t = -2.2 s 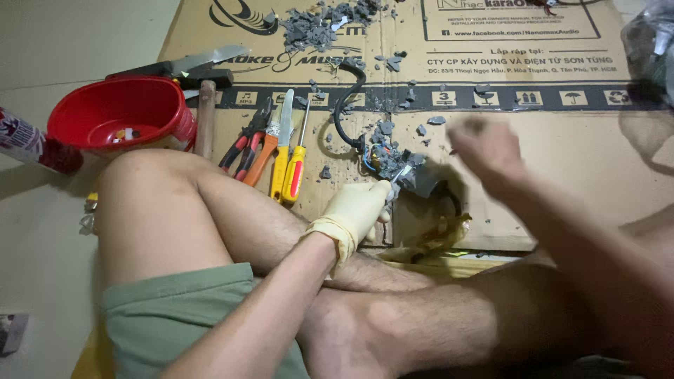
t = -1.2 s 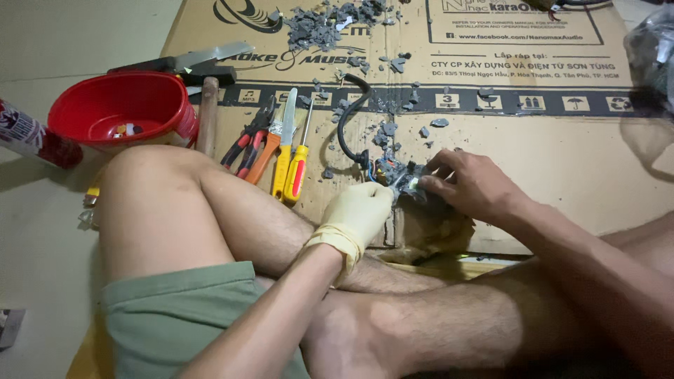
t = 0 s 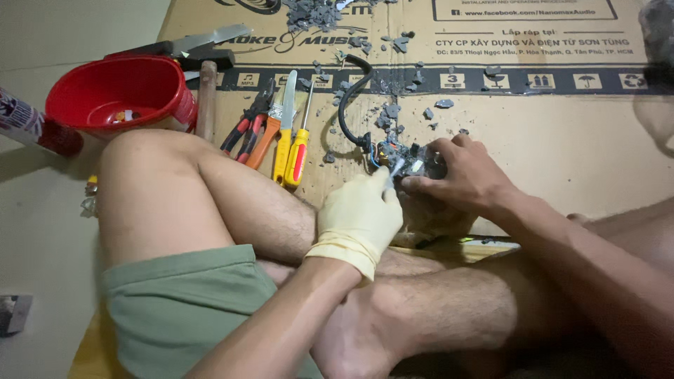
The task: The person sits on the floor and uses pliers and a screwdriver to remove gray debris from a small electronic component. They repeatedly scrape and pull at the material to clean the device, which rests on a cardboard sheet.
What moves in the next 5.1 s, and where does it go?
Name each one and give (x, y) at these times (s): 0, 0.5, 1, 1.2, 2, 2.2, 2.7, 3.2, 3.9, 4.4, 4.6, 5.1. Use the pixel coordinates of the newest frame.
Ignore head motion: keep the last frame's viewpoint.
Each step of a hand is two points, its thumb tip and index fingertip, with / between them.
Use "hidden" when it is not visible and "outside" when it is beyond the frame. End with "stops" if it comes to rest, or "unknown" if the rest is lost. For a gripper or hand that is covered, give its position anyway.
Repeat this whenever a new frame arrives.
gray potted circuit module with black cable: (409, 162) (406, 162) (406, 160) (405, 159) (415, 162) (415, 163) (407, 161) (428, 164) (409, 160) (415, 161) (417, 161) (407, 159)
orange-handled screwdriver with wrapped shaft: (386, 184) hidden hidden hidden hidden hidden (375, 166) hidden hidden hidden hidden (382, 161)
left hand: (386, 190)/(388, 181) (363, 158)/(368, 167) (360, 154)/(357, 164) (359, 151)/(353, 162) (406, 134)/(397, 137) (391, 160)/(386, 167) (374, 158)/(374, 171) (421, 151)/(415, 152) (381, 164)/(380, 175) (378, 161)/(383, 164) (392, 160)/(395, 166) (382, 156)/(386, 158)

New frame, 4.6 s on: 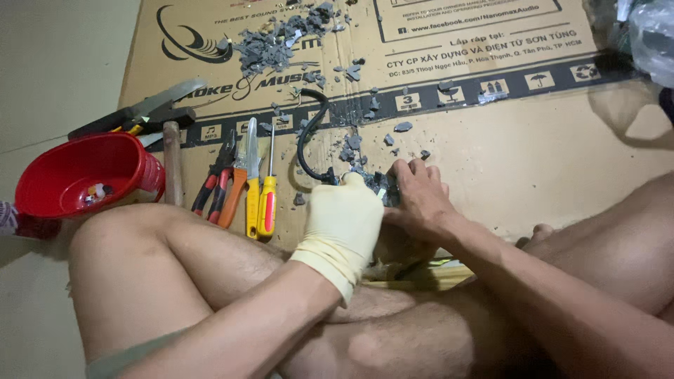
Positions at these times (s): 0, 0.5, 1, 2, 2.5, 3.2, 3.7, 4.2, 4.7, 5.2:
gray potted circuit module with black cable: (383, 189) (372, 190) stops
orange-handled screwdriver with wrapped shaft: hidden (344, 202) (338, 196) (327, 185) hidden hidden hidden hidden hidden hidden
left hand: (355, 198)/(360, 202) (342, 198)/(349, 197) (321, 185)/(334, 197) (320, 143)/(315, 150) (354, 140)/(348, 148) (343, 219)/(339, 224) (346, 194)/(344, 200) (321, 196)/(315, 203) (336, 181)/(333, 185) (328, 155)/(327, 162)
right hand: (375, 215)/(393, 178) (375, 213)/(393, 178) (372, 213)/(392, 179) (374, 214)/(393, 177) (376, 214)/(393, 179) (372, 217)/(390, 182) (366, 209)/(393, 185) stops

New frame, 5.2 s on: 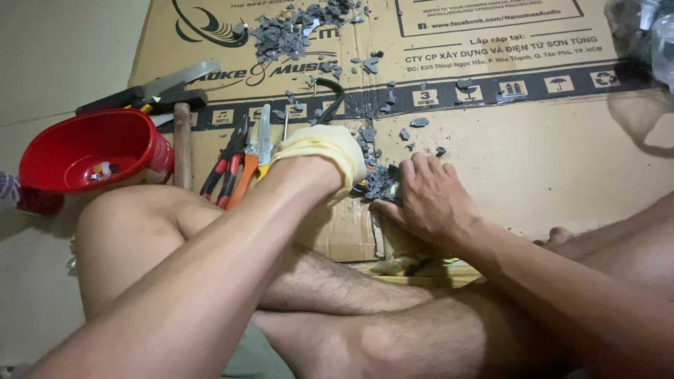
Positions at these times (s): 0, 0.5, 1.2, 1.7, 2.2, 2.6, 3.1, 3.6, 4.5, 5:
orange-handled screwdriver with wrapped shaft: hidden hidden hidden (344, 197) (342, 196) (340, 196) (338, 196) (339, 191) (341, 184) (339, 182)
left hand: (343, 144)/(341, 153) (342, 137)/(341, 146) (355, 156)/(355, 166) (342, 199)/(342, 209) (350, 193)/(338, 192) (345, 201)/(340, 206) (328, 193)/(334, 207) (335, 184)/(333, 191) (327, 133)/(324, 145) (361, 194)/(358, 202)

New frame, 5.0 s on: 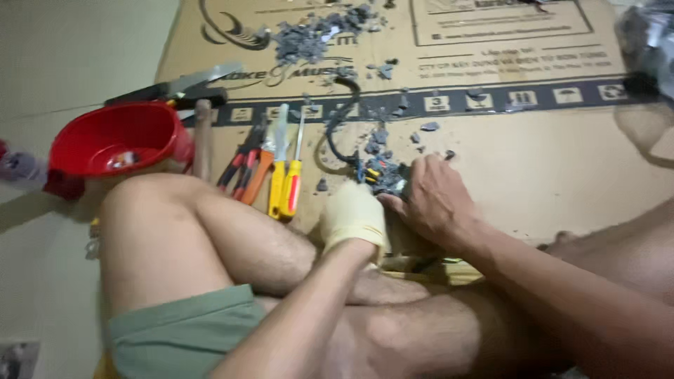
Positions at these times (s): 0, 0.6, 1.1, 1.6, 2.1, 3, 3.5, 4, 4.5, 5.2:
orange-handled screwdriver with wrapped shaft: (351, 181) (350, 176) hidden hidden hidden hidden hidden (357, 198) (364, 198) (365, 194)
left hand: (371, 194)/(368, 202) (349, 178)/(346, 184) (351, 185)/(344, 187) (371, 208)/(357, 198) (368, 202)/(367, 222) (379, 195)/(365, 201) (393, 183)/(392, 193) (367, 190)/(369, 201) (366, 192)/(355, 212) (372, 200)/(359, 206)

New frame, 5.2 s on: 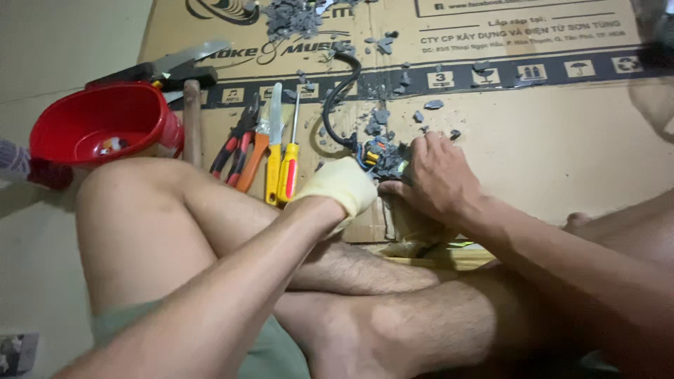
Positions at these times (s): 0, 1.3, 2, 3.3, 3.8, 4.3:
gray potted circuit module with black cable: (386, 161) (390, 161) (404, 139) (377, 161) stops
orange-handled screwdriver with wrapped shaft: (366, 177) (366, 182) (349, 167) (327, 213) stops
left hand: (374, 182)/(359, 189) (371, 177)/(358, 194) (348, 165)/(356, 172) (342, 138)/(339, 149) (362, 145)/(344, 162) (338, 148)/(343, 158)
right hand: (380, 189)/(420, 156) (380, 187)/(418, 156) (389, 148)/(422, 152) (378, 186)/(403, 154) (372, 184)/(407, 157) (374, 182)/(403, 153)

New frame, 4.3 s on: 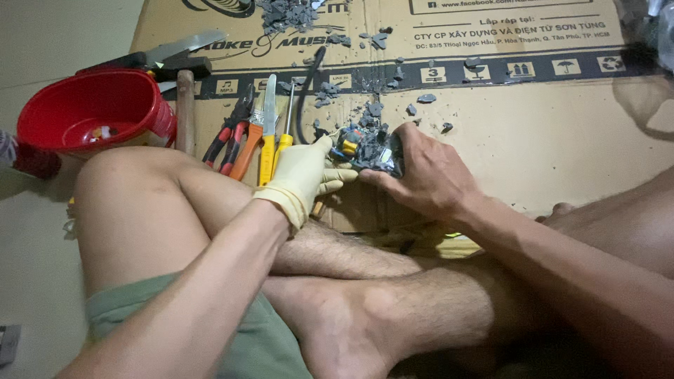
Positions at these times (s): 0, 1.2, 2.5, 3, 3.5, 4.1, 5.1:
gray potted circuit module with black cable: (371, 149) (377, 150) (382, 146) (393, 147) (392, 154) stops
orange-handled screwdriver with wrapped shaft: (319, 204) (319, 204) hidden hidden (333, 172) (325, 182) (325, 182)
red and black pliers: (231, 132) (231, 132) (231, 132) (231, 132) (231, 132) (233, 126) (231, 97)
left hand: (332, 138)/(336, 149) (348, 139)/(341, 142) (345, 135)/(350, 149) (362, 128)/(360, 147) (323, 176)/(322, 174) (288, 137)/(285, 147) (239, 118)/(231, 116)
right hand: (367, 171)/(396, 144) (371, 172)/(401, 146) (376, 163)/(409, 142) (384, 163)/(419, 151) (385, 169)/(428, 150) (394, 175)/(402, 131) (404, 168)/(385, 168)

